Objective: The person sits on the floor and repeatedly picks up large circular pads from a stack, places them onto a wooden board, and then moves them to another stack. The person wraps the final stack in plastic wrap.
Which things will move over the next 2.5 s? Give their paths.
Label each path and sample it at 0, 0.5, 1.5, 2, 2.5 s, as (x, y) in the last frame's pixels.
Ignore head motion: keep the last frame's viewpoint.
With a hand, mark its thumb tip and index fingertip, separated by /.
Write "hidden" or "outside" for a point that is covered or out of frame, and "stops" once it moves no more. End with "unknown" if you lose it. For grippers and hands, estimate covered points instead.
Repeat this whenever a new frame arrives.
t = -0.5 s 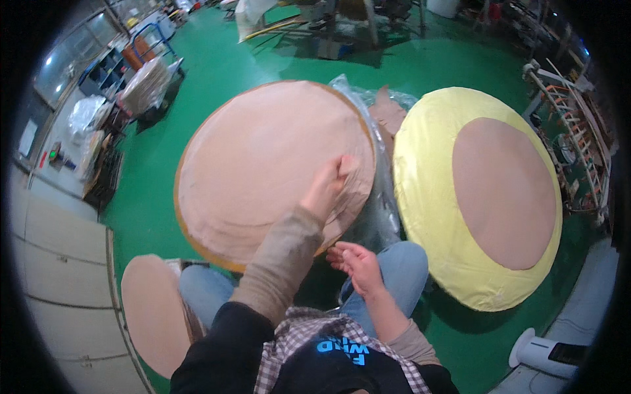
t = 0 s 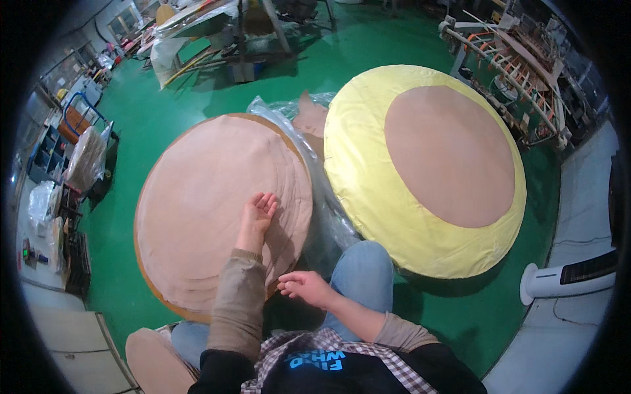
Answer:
left hand: (257, 191)/(264, 190) (223, 200)/(228, 197) (211, 310)/(212, 306) (235, 313)/(234, 307) (234, 311)/(232, 307)
right hand: (283, 287)/(277, 281) (243, 286)/(241, 271) (326, 209)/(330, 198) (302, 141)/(307, 141) (309, 124)/(318, 115)

